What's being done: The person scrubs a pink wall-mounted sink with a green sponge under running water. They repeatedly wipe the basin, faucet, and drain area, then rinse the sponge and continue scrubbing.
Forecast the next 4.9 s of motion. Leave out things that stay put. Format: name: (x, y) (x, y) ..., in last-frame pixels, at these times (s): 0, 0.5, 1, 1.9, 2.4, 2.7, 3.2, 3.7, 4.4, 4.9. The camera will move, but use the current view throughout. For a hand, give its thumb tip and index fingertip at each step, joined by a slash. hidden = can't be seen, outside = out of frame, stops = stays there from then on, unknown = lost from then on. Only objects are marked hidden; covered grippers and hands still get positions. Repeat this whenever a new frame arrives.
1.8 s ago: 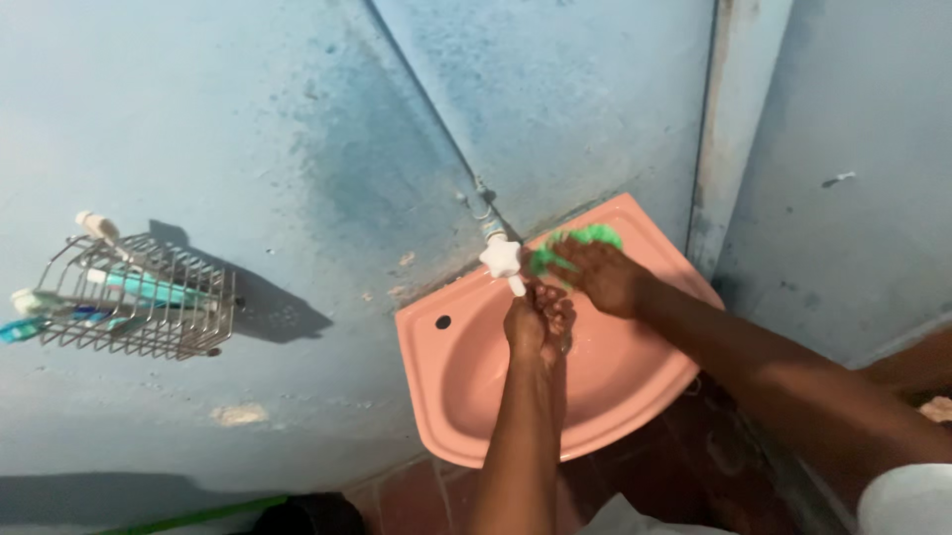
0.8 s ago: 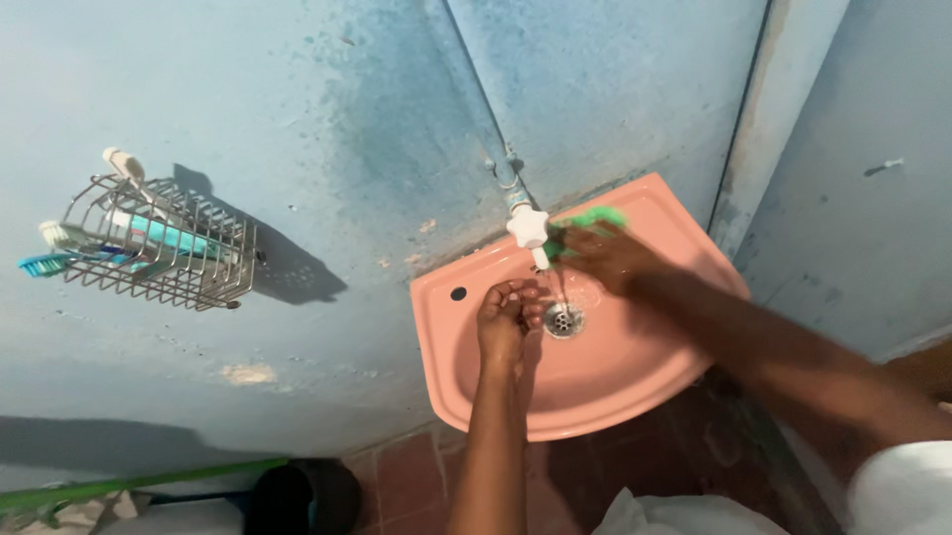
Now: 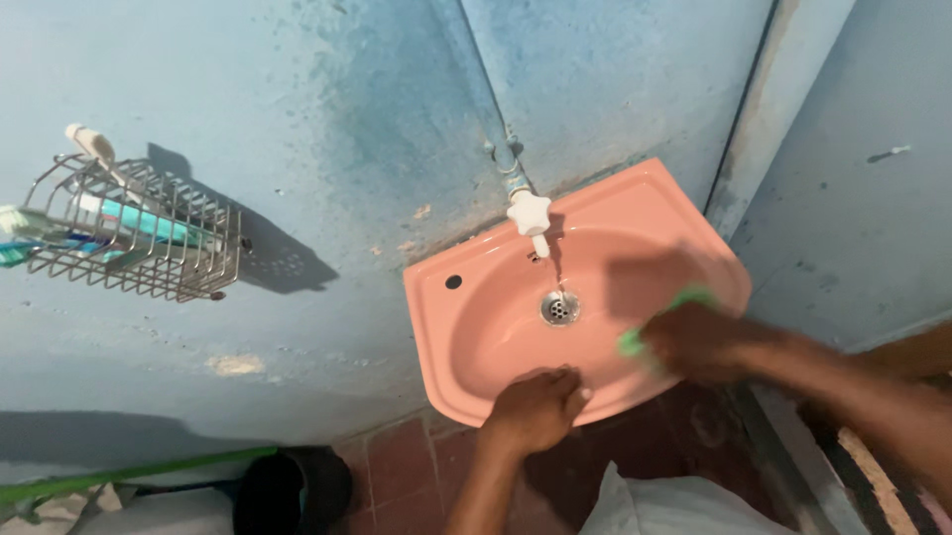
green scrub sponge: (662, 324) (623, 351) (450, 282) (429, 354) (439, 380) (478, 407) (531, 393) (721, 258) (675, 278) (589, 348)
left hand: (583, 390)/(575, 385) (463, 370)/(452, 341) (399, 408)/(399, 374) (367, 423)/(401, 364) (361, 420)/(411, 355) (413, 401)/(407, 365) (471, 373)/(454, 352) (532, 365)/(510, 351) (526, 362)/(505, 345) (585, 202)/(543, 192)
right hand: (679, 362)/(664, 352) (630, 376)/(609, 363) (435, 341)/(411, 306) (434, 393)/(416, 375) (458, 439)/(439, 430) (499, 460)/(460, 443) (525, 454)/(500, 408) (692, 309)/(680, 283) (671, 340)/(683, 335) (605, 369)/(595, 359)

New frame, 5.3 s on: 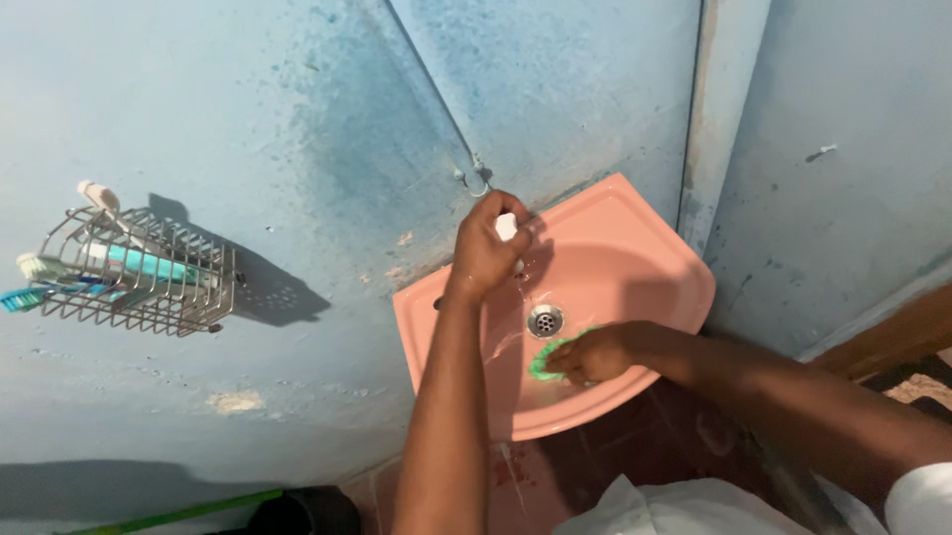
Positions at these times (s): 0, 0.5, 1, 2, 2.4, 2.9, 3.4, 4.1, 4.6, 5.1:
green scrub sponge: (553, 358) (562, 316) (557, 294) (553, 298) (582, 292) (556, 299) (554, 300) (554, 299) (552, 302) (554, 294)
left hand: (527, 226)/(511, 202) (503, 339)/(499, 331) (513, 359)/(507, 352) (508, 351)/(504, 355) (504, 345)/(495, 353) (508, 261)/(474, 210) (512, 241)/(492, 215) (513, 239)/(489, 219) (514, 236)/(487, 221) (526, 326)/(523, 313)
right hand: (575, 381)/(542, 368) (578, 352)/(550, 330) (558, 326)/(543, 313) (555, 334)/(541, 325) (569, 316)/(564, 310) (569, 323)/(542, 320) (564, 325)/(538, 321) (568, 325)/(540, 319) (566, 327)/(538, 322) (554, 329)/(541, 323)

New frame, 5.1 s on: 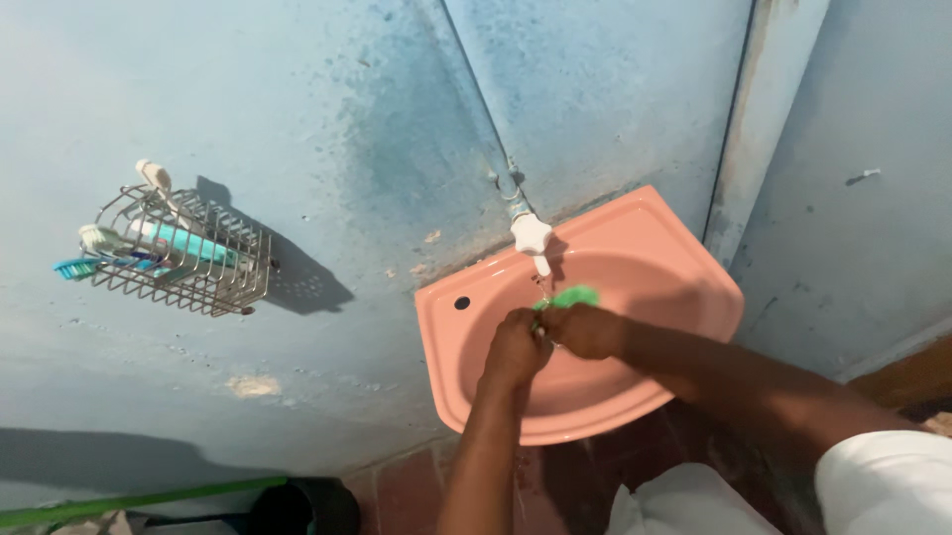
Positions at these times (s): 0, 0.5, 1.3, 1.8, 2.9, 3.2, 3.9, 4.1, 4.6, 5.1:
green scrub sponge: (570, 302) (562, 316) (563, 319) (584, 330) (580, 354) (585, 362) (566, 366) (536, 361) (570, 411) (528, 383)
left hand: (543, 331)/(540, 318) (539, 339)/(532, 328) (548, 344)/(537, 324) (599, 344)/(563, 302) (590, 369)/(584, 337) (572, 375)/(595, 350) (596, 387)/(598, 365) (570, 375)/(563, 343) (573, 411)/(580, 397) (561, 410)/(556, 392)
right hand: (568, 337)/(554, 329) (560, 345)/(553, 340) (562, 334)/(546, 324) (586, 320)/(578, 313) (621, 321)/(592, 309) (610, 302)/(592, 303) (614, 323)/(616, 327) (615, 329)/(616, 331) stops

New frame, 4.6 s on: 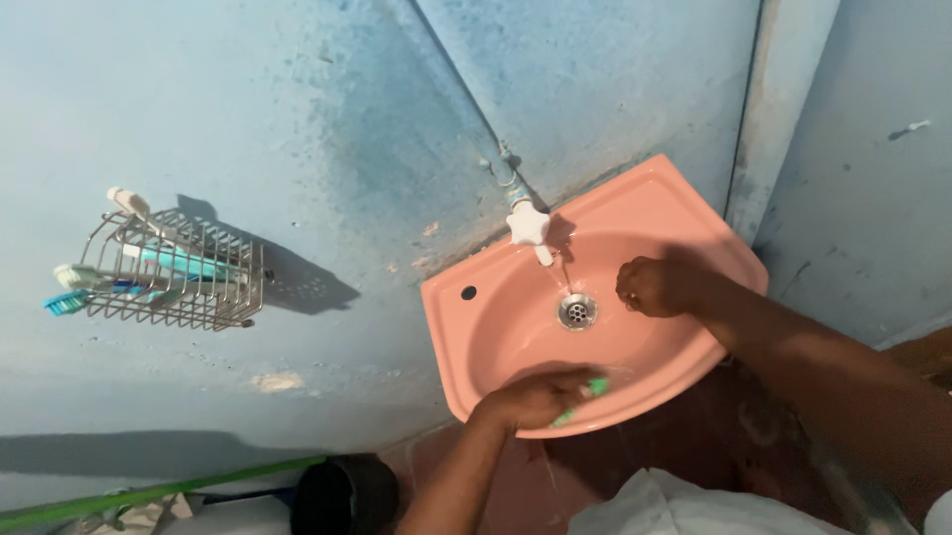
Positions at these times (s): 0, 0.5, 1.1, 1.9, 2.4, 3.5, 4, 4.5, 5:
green scrub sponge: (580, 394) (538, 364) (571, 319) (586, 301) (654, 318) (570, 292) (529, 267) (573, 259) (559, 261)
left hand: (582, 395)/(592, 379) (571, 392)/(568, 372) (616, 344)/(581, 306) (623, 327)/(601, 285) (682, 337)/(673, 313) (537, 269)/(565, 256) (506, 287)/(525, 276) (526, 350)/(505, 318) (532, 347)/(499, 309)
right hand: (631, 306)/(629, 303) (630, 309)/(628, 303) (614, 293)/(618, 290) (616, 285)/(618, 284) (608, 282)/(618, 282) (565, 300)/(549, 258) (539, 286)/(505, 265) (562, 267)/(544, 242) (566, 260)/(539, 252)

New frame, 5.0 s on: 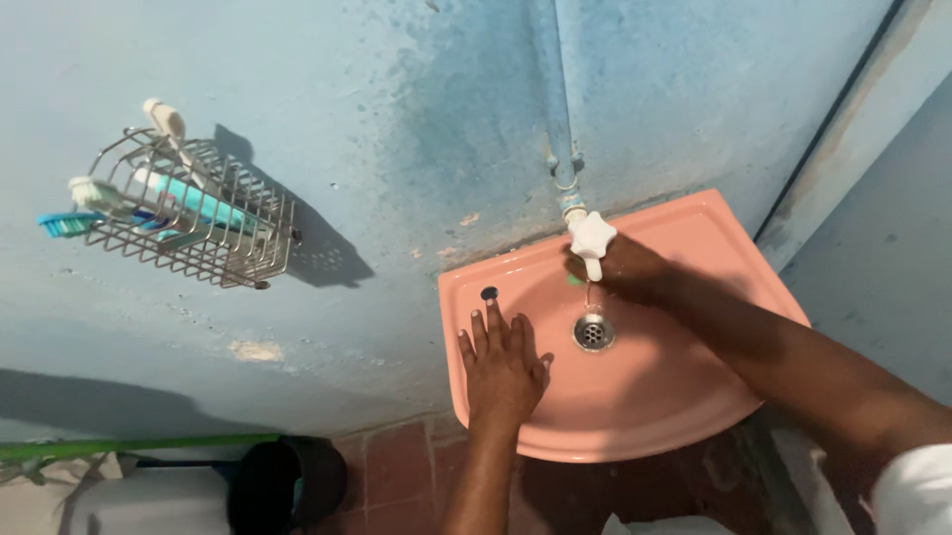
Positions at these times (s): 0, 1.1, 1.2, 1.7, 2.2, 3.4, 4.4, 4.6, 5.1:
green scrub sponge: (583, 272) (603, 264) (602, 262) (669, 288) (587, 399) (552, 401) (501, 376) (504, 373) (626, 386)
left hand: (545, 358)/(515, 314) (540, 362)/(515, 320) (539, 362)/(513, 318) (539, 355)/(516, 316) (523, 343)/(509, 314) (417, 347)/(435, 301) (431, 348)/(439, 307) (439, 343)/(445, 304) (477, 336)/(474, 305)
right hand: (589, 272)/(564, 259) (606, 292)/(567, 290) (604, 297)/(565, 293) (671, 322)/(649, 316) (611, 406)/(598, 400) (612, 443)/(548, 416) (497, 375)/(497, 363) (501, 374)/(498, 364) (612, 413)/(616, 388)

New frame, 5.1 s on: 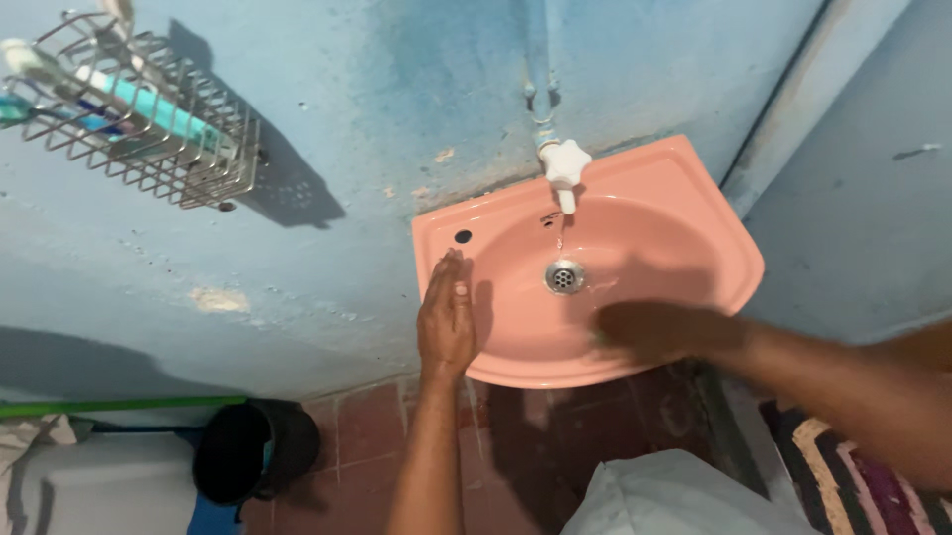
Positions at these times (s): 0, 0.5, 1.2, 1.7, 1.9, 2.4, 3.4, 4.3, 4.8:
green scrub sponge: (602, 336) (500, 338) (498, 250) (626, 246) (678, 244) (671, 211) (617, 166) (708, 224) (738, 248)
left hand: (460, 281)/(456, 253) (356, 310)/(388, 261) (362, 309)/(390, 260) (480, 282)/(461, 256) (496, 286)/(478, 263) (507, 301)/(479, 264) (513, 305)/(496, 282) (514, 307)/(495, 287) (518, 302)/(500, 270)
right hand: (589, 361)/(592, 340) (478, 356)/(488, 315) (442, 266)/(477, 225) (597, 359)/(587, 346) (691, 296)/(671, 284) (671, 241)/(641, 199) (606, 211)/(593, 167) (700, 248)/(693, 212) (721, 298)/(713, 258)

